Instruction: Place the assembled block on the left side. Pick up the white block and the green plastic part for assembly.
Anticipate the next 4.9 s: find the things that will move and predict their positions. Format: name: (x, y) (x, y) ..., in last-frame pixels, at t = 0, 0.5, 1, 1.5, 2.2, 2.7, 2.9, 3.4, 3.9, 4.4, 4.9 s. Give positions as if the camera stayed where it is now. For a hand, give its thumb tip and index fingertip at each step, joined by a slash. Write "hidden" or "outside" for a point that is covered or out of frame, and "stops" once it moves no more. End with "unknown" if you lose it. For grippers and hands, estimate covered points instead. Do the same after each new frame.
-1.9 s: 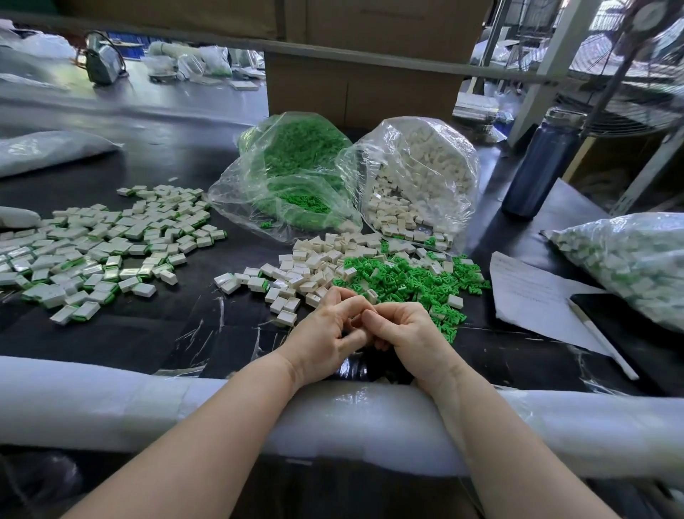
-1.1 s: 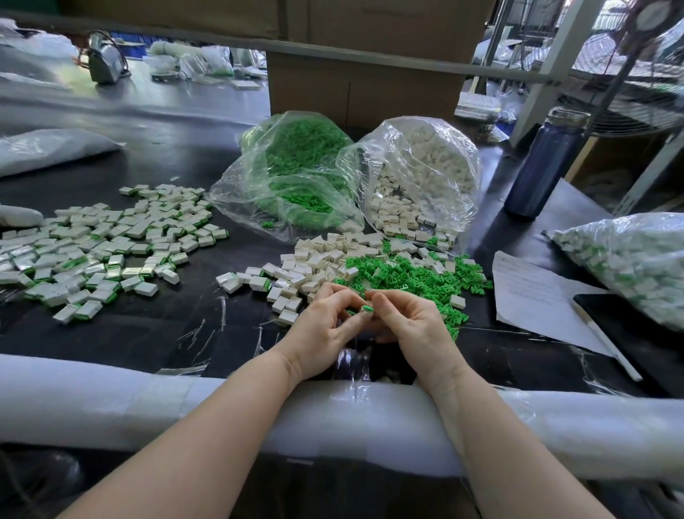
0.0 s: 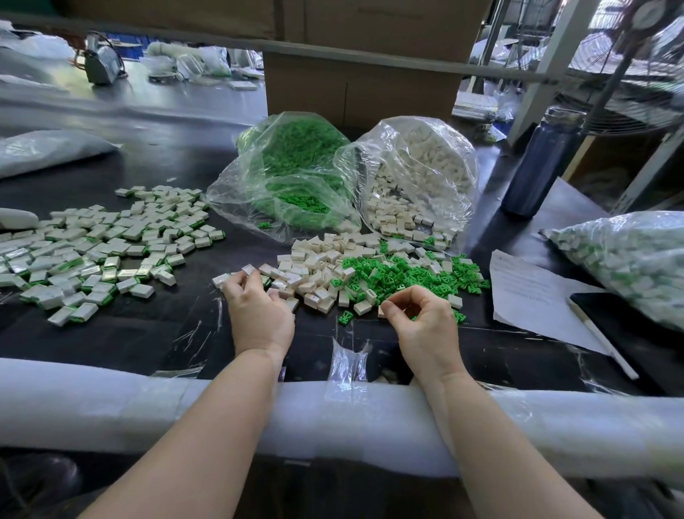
white block with green insert: (295, 288) (273, 290) (253, 291) stops
white block: hidden hidden (313, 303) (314, 306) (346, 309) (354, 315) (357, 314) (357, 319) (357, 330) (356, 318) (356, 319)
green plastic part: (345, 318) (345, 318) (354, 329) (354, 327) (370, 310) (369, 305) (363, 313) (362, 315) (361, 326) (361, 322) (362, 317)
left hand: (269, 285)/(252, 265) (297, 293)/(300, 285) (316, 301)/(313, 287) (318, 301)/(316, 292) (349, 309)/(358, 305) (356, 317)/(359, 300) (357, 318)/(361, 309) (356, 322)/(361, 314) (357, 332)/(363, 326) (367, 329)/(368, 307) (358, 317)/(365, 313)
right hand: (380, 301)/(383, 306) (357, 314)/(339, 297) (353, 320)/(355, 310) (352, 320)/(358, 313) (370, 309)/(371, 306) (370, 305)/(365, 300) (364, 312)/(362, 308) (363, 319)/(363, 310) (358, 333)/(363, 322) (362, 313)/(364, 312) (362, 311)/(362, 316)

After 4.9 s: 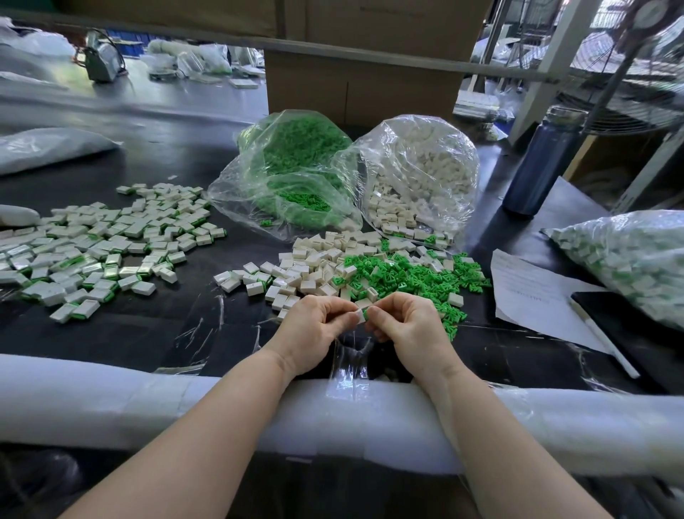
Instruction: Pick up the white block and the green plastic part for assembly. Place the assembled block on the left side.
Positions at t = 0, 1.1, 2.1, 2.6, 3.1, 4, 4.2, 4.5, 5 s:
white block: (358, 317) (356, 311) hidden hidden hidden (347, 300) (291, 275) hidden hidden
green plastic part: (363, 315) (362, 311) hidden hidden hidden (355, 298) (287, 269) hidden hidden
left hand: (360, 315)/(367, 311) (359, 313)/(369, 308) (365, 329)/(375, 321) (367, 329)/(377, 321) (369, 329)/(377, 322) (354, 302)/(357, 294) (285, 269)/(285, 257) (261, 286)/(254, 263) (297, 303)/(293, 292)
right hand: (364, 309)/(364, 314) (362, 300)/(355, 300) (356, 311)/(347, 324) (357, 313)/(350, 328) (357, 313)/(351, 329) (367, 300)/(367, 305) (365, 305)/(371, 311) (368, 306)/(373, 313) (407, 306)/(409, 297)

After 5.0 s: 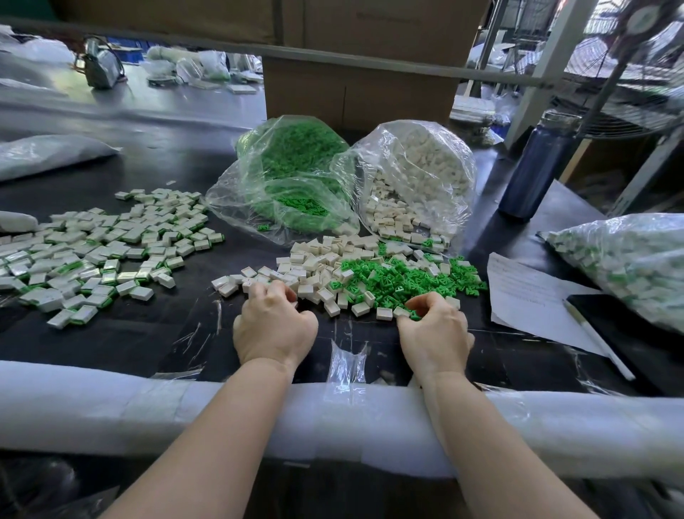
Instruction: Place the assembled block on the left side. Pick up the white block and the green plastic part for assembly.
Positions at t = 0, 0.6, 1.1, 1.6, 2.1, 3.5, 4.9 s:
green plastic part: (415, 315) (412, 315) (396, 311) (379, 308) (372, 310) (362, 311) (362, 312)
left hand: (294, 307)/(290, 296) (338, 306)/(348, 297) (344, 311)/(350, 297) (349, 315)/(350, 305) (353, 318)/(354, 307) (352, 310)/(355, 306) (356, 315)/(360, 307)
right hand: (404, 310)/(406, 301) (409, 319)/(405, 299) (403, 297)/(398, 298) (367, 314)/(373, 297) (365, 313)/(368, 303) (362, 314)/(365, 312) (360, 314)/(359, 311)

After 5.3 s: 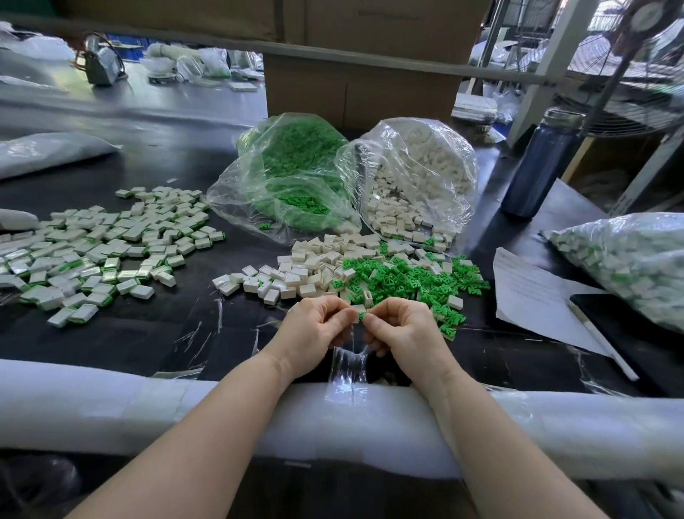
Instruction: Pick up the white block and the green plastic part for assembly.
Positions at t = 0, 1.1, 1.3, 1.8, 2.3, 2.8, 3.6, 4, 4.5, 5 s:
green plastic part: (361, 316) (364, 313) (364, 313) (361, 325) (363, 330) (358, 315) hidden hidden hidden hidden
left hand: (355, 310)/(359, 321) (361, 320)/(361, 311) (360, 313)/(365, 317) (361, 324)/(360, 336) (361, 328)/(358, 339) (362, 316)/(370, 310) (365, 318)/(371, 311) (365, 327)/(372, 320) (364, 329)/(372, 323) (365, 332)/(371, 328)
right hand: (360, 317)/(361, 324) (363, 312)/(365, 311) (364, 311)/(365, 316) (361, 320)/(363, 329) (360, 326)/(365, 334) (356, 315)/(364, 319) (352, 307)/(346, 317) (352, 314)/(340, 325) stops

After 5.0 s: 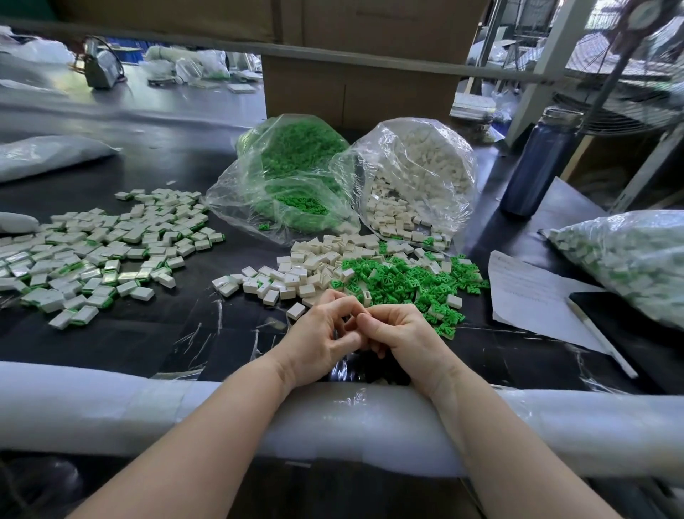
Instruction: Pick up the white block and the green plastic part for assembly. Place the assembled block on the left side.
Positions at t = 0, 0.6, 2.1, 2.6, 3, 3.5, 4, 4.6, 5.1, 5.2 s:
white block: hidden hidden hidden hidden (344, 316) (344, 313) (349, 311) (353, 315) (354, 328) (354, 330)
green plastic part: hidden hidden hidden hidden hidden hidden (360, 311) (362, 315) (360, 326) (361, 328)
left hand: (365, 331)/(370, 327) (365, 320)/(367, 316) (293, 302)/(291, 290) (323, 295)/(331, 285) (341, 311)/(360, 297) (348, 312)/(357, 305) (349, 310)/(356, 303) (353, 314)/(361, 309) (353, 322)/(362, 322) (354, 325)/(363, 324)
right hand: (351, 316)/(342, 327) (353, 306)/(342, 316) (423, 322)/(412, 299) (414, 311)/(412, 292) (411, 301)/(411, 296) (390, 297)/(379, 291) (364, 309)/(359, 304) (361, 314)/(357, 311) (358, 331)/(361, 323) (357, 332)/(361, 325)

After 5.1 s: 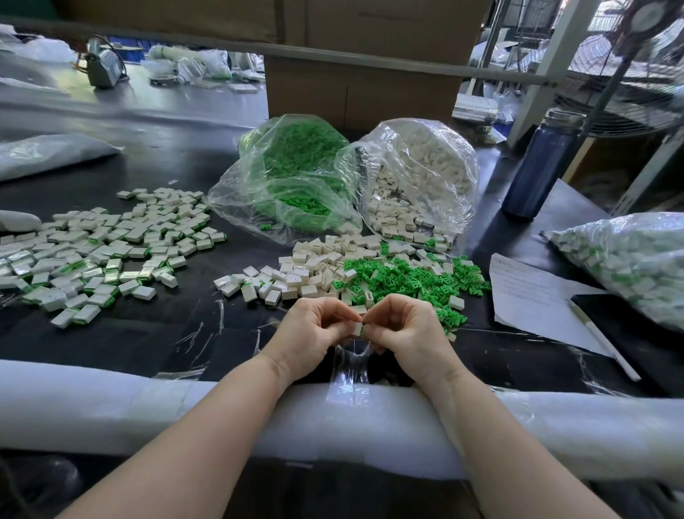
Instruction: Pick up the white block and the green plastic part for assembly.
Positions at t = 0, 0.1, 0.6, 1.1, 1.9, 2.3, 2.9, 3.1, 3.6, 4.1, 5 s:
white block: (356, 329) (356, 331) (355, 316) (357, 314) (355, 314) (359, 316) (359, 324) (358, 327) (360, 320) (351, 320) hidden
left hand: (355, 323)/(364, 323) (356, 326)/(365, 325) (359, 325)/(365, 310) (357, 312)/(361, 320) (363, 319)/(365, 312) (358, 316)/(363, 319) (360, 319)/(358, 333) (360, 325)/(358, 336) (362, 320)/(363, 332) (359, 323)/(367, 319) (369, 325)/(374, 316)
right hand: (360, 332)/(363, 324) (358, 333)/(363, 326) (362, 316)/(364, 315) (363, 314)/(362, 320) (364, 314)/(364, 309) (365, 311)/(366, 318) (362, 322)/(364, 329) (361, 326)/(364, 334) (359, 319)/(363, 327) (354, 323)/(363, 323) (351, 315)/(343, 322)

